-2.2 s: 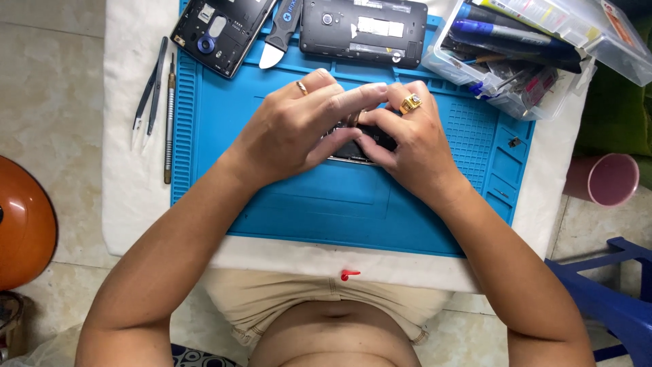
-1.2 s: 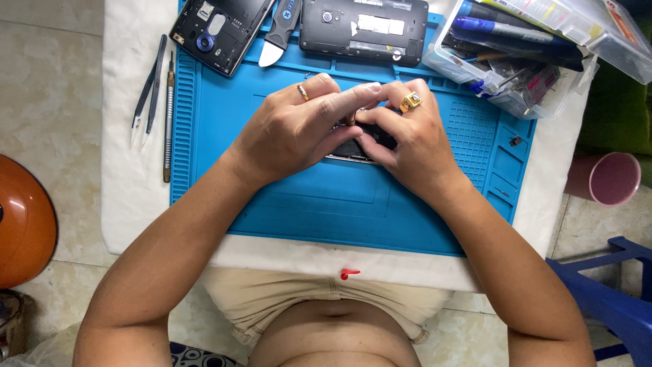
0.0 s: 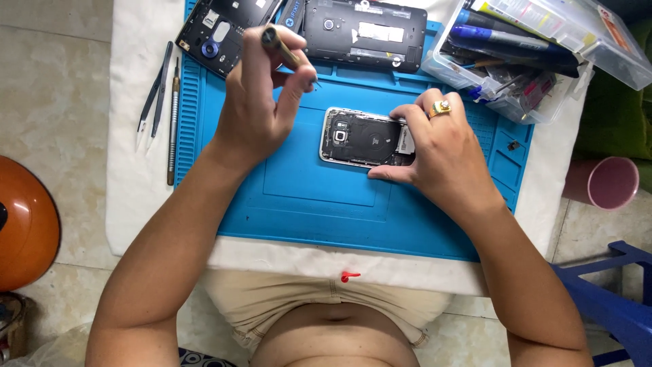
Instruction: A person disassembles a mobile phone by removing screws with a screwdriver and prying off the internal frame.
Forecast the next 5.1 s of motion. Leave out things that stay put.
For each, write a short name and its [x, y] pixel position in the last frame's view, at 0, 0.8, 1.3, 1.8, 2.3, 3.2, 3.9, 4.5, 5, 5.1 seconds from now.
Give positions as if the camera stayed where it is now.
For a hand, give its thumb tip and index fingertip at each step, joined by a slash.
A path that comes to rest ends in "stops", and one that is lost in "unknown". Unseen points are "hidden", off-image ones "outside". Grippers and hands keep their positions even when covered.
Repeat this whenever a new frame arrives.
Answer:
brass precision screwdriver: [288, 57] [341, 97] [352, 117] [364, 131] hidden hidden hidden hidden [368, 130] hidden
opened silver-edged phone: [371, 139] [338, 147] [344, 139] [340, 135] stops
left hand: [312, 71]/[299, 48] [350, 113]/[347, 65] [355, 134]/[362, 90] [365, 144]/[375, 113] [368, 144]/[394, 134] [377, 142]/[402, 125] [376, 141]/[402, 125] [379, 142]/[403, 126] [369, 134]/[397, 106] [374, 138]/[397, 124]
right hand: [370, 177]/[398, 115] [346, 177]/[360, 122] [354, 164]/[365, 115] [354, 165]/[375, 117] [356, 162]/[360, 118] [355, 163]/[366, 120] [356, 164]/[365, 123] [369, 139]/[362, 125] [364, 138]/[386, 135] [367, 139]/[360, 120]

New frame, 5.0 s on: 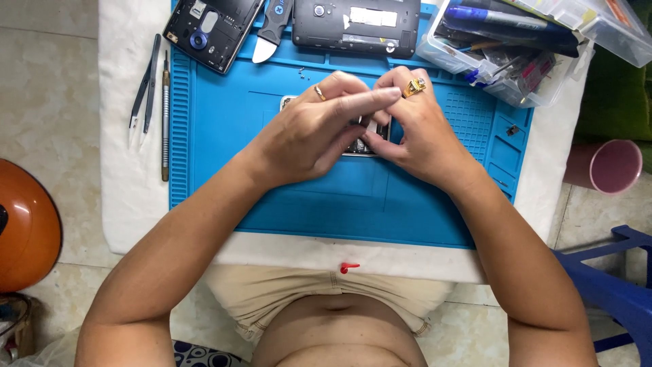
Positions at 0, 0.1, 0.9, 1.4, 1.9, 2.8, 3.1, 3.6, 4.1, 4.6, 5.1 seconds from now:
brass precision screwdriver: [363, 119] hidden hidden hidden hidden [363, 120] [361, 119] [354, 107] [353, 111] stops
left hand: [364, 123]/[390, 92] [369, 127]/[391, 112] [368, 126]/[391, 110] [373, 129]/[395, 114] [371, 127]/[390, 109] [364, 120]/[387, 94] [365, 122]/[384, 94] [358, 116]/[369, 77] [366, 125]/[370, 88] [362, 127]/[358, 88] [364, 127]/[359, 82]
right hand: [360, 128]/[382, 124] [362, 129]/[355, 109] [362, 125]/[357, 112] [363, 130]/[357, 113] [361, 128]/[357, 110] [362, 130]/[375, 125] [359, 129]/[370, 115] [351, 132]/[370, 123] [358, 136]/[365, 129] [356, 137]/[370, 136] [355, 136]/[375, 139]

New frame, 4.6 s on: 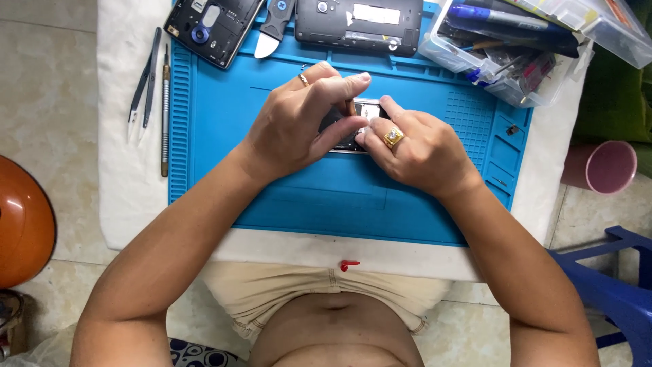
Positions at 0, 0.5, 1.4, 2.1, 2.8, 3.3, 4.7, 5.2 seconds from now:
brass precision screwdriver: [350, 107] [354, 106] [279, 30] [277, 38] [349, 111] [353, 115] hidden hidden
opened silver-edged phone: [336, 124] [337, 124] [336, 124] [340, 124] [350, 114] stops
left hand: [366, 123]/[364, 84] [367, 123]/[364, 77] [296, 37]/[286, 19] [293, 47]/[282, 26] [354, 125]/[361, 90] [354, 129]/[361, 95] [360, 138]/[383, 125] [362, 133]/[381, 117]
right hand: [360, 134]/[373, 133] [359, 133]/[378, 135] [344, 154]/[359, 115] [349, 156]/[359, 107] [358, 145]/[368, 103] [358, 145]/[368, 100] [359, 139]/[366, 106] [360, 138]/[366, 106]

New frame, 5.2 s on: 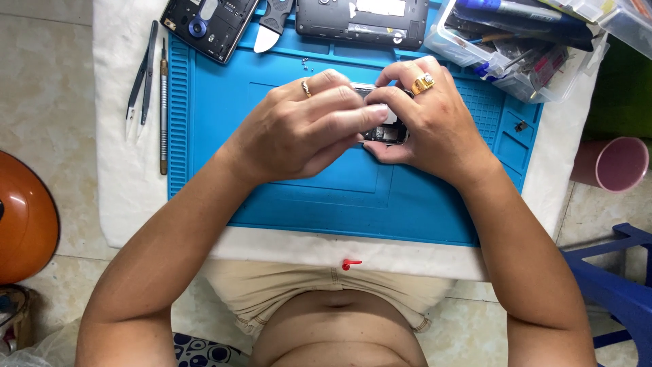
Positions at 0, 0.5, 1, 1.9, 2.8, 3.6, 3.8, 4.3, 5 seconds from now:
brass precision screwdriver: hidden hidden hidden hidden [351, 116] [279, 19] [278, 21] [339, 81] [372, 128]
opened silver-edged phone: [354, 112] [352, 112] [352, 113] [353, 111] [348, 114] [351, 111] [346, 113] [345, 121] [341, 119]
left hand: [365, 132]/[384, 115] [362, 133]/[382, 105] [363, 133]/[383, 99] [360, 127]/[382, 97] [357, 126]/[368, 92] [292, 28]/[275, 8] [295, 30]/[277, 12] [349, 101]/[342, 46] [373, 137]/[387, 109]
right hand: [362, 135]/[369, 102] [364, 136]/[381, 101] [362, 136]/[382, 100] [364, 139]/[383, 98] [349, 137]/[363, 125] [356, 141]/[368, 94] [353, 149]/[368, 100] [358, 152]/[366, 107] [361, 145]/[369, 108]

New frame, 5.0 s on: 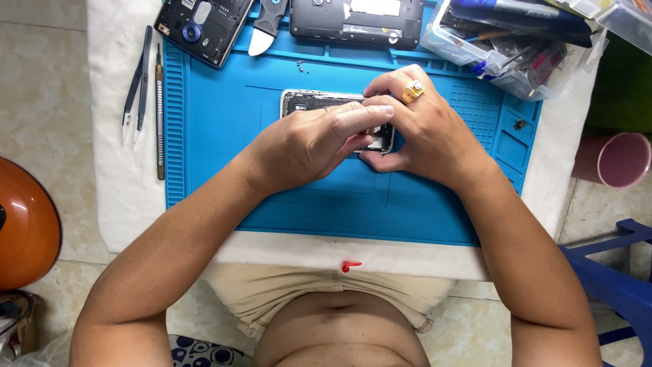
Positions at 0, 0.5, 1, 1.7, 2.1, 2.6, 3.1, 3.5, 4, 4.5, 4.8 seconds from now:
left hand: [369, 139]/[382, 112] [369, 141]/[404, 136] [382, 153]/[408, 137] [382, 141]/[418, 118] [380, 150]/[411, 131] [378, 150]/[404, 124] [375, 144]/[401, 102] [360, 134]/[390, 84] [367, 136]/[393, 82] [366, 135]/[385, 87] [365, 135]/[384, 89]
right hand: [359, 146]/[365, 110] [360, 138]/[364, 114] [362, 151]/[362, 113] [359, 150]/[362, 116] [360, 148]/[360, 115] [358, 141]/[364, 112] [360, 143]/[387, 114] [360, 144]/[374, 138] [366, 143]/[372, 147] stops

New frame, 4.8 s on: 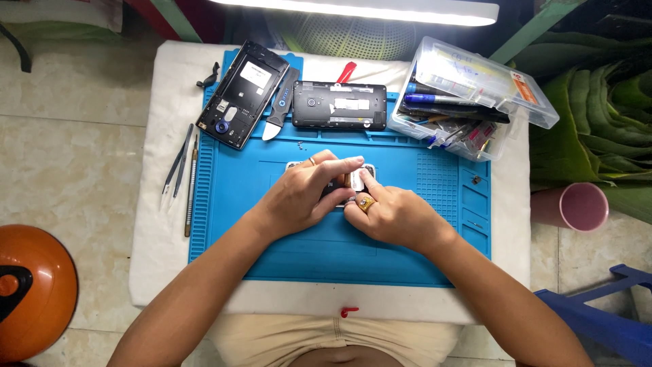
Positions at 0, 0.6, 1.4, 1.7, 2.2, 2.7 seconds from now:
left hand: [349, 192]/[359, 158] [350, 192]/[357, 157] [345, 186]/[358, 152] [351, 188]/[362, 154] [350, 190]/[354, 148] [351, 187]/[345, 149]

